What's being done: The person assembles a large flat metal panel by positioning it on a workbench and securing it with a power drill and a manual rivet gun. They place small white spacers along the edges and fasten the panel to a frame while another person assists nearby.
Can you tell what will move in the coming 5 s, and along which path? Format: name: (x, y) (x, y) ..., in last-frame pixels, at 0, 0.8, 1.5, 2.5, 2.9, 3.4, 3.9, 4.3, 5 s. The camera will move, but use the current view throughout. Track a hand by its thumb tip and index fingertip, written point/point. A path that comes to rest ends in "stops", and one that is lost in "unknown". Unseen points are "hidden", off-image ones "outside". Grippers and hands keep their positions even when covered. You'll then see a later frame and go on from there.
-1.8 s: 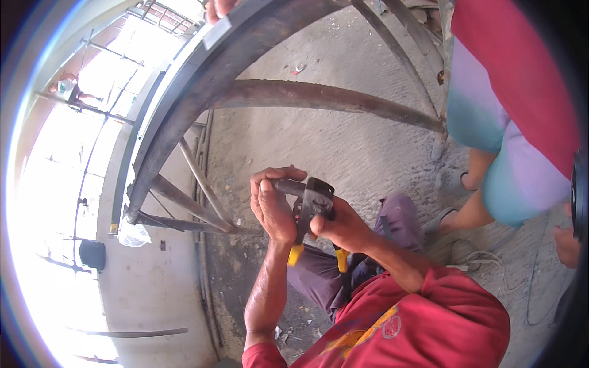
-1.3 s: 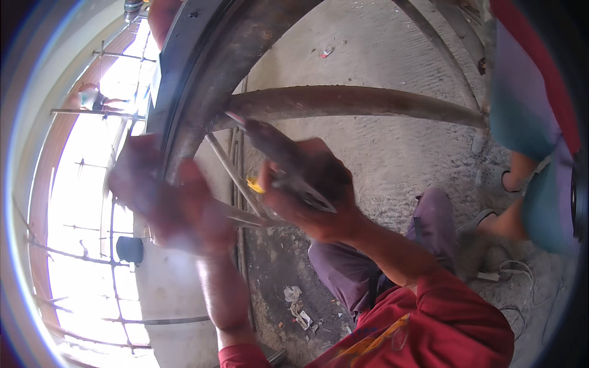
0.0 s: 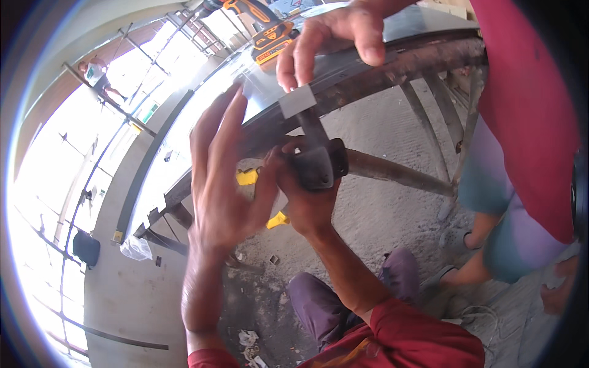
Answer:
manual rivet gun with yellow handles: (308, 170) (316, 160) (299, 155) (284, 167) (300, 164) (308, 143) (318, 172) (337, 254) (317, 322)
left hand: (260, 175)/(239, 110) (262, 200)/(249, 170) (262, 168)/(242, 157) (236, 183)/(229, 169) (256, 187)/(247, 173) (265, 155)/(253, 151) (275, 187)/(255, 186) (332, 277)/(336, 278) (304, 359)/(310, 365)
right hand: (271, 163)/(288, 147) (268, 155)/(289, 143) (292, 182)/(285, 162) (263, 204)/(260, 144) (282, 148)/(270, 157) (282, 147)/(272, 149) (297, 212)/(299, 219) (328, 261)/(336, 274) (320, 332)/(331, 347)

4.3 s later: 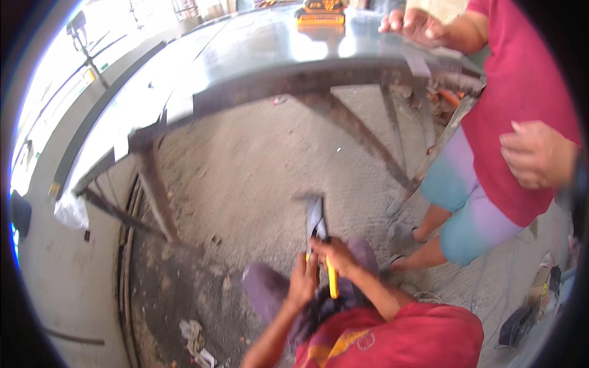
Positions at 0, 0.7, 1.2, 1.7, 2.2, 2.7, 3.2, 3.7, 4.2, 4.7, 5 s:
manual rivet gun with yellow handles: (318, 232) (339, 295) (228, 361) (31, 182) (71, 242) (140, 183) (100, 164) (67, 191) (61, 213) (52, 265) (40, 264)
left hand: (313, 256)/(312, 259) (331, 341)/(327, 349) outside (85, 308)/(93, 301) (116, 309)/(131, 304) (96, 206)/(104, 200) (119, 183)/(122, 172) (76, 161)/(79, 162) (63, 218)/(73, 217) (68, 220)/(73, 211) (66, 217)/(68, 205)
right hand: (312, 238)/(317, 253) (349, 304)/(366, 316) (209, 366)/(233, 344) unknown

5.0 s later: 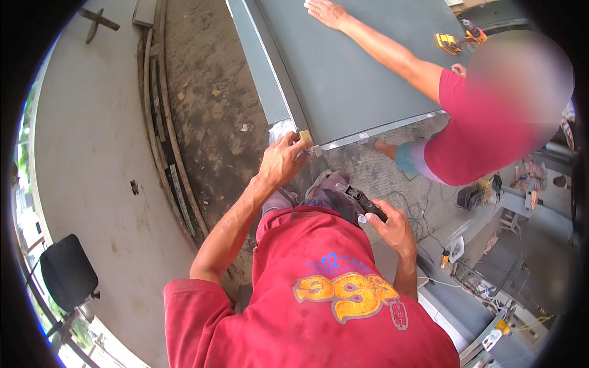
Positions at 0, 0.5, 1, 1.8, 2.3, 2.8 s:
manual rivet gun with yellow handles: (368, 206) (358, 189) (347, 173) (362, 202) (359, 199) (358, 178)
left hand: (306, 157)/(308, 144) (308, 148)/(307, 139) (297, 142)/(297, 133) (294, 145)/(288, 132) (294, 126)/(294, 126) (306, 154)/(309, 146)
right hand: (371, 215)/(374, 202) (362, 201)/(366, 187) (351, 182)/(355, 165) (365, 209)/(366, 195) (363, 209)/(364, 194) (365, 184)/(367, 169)

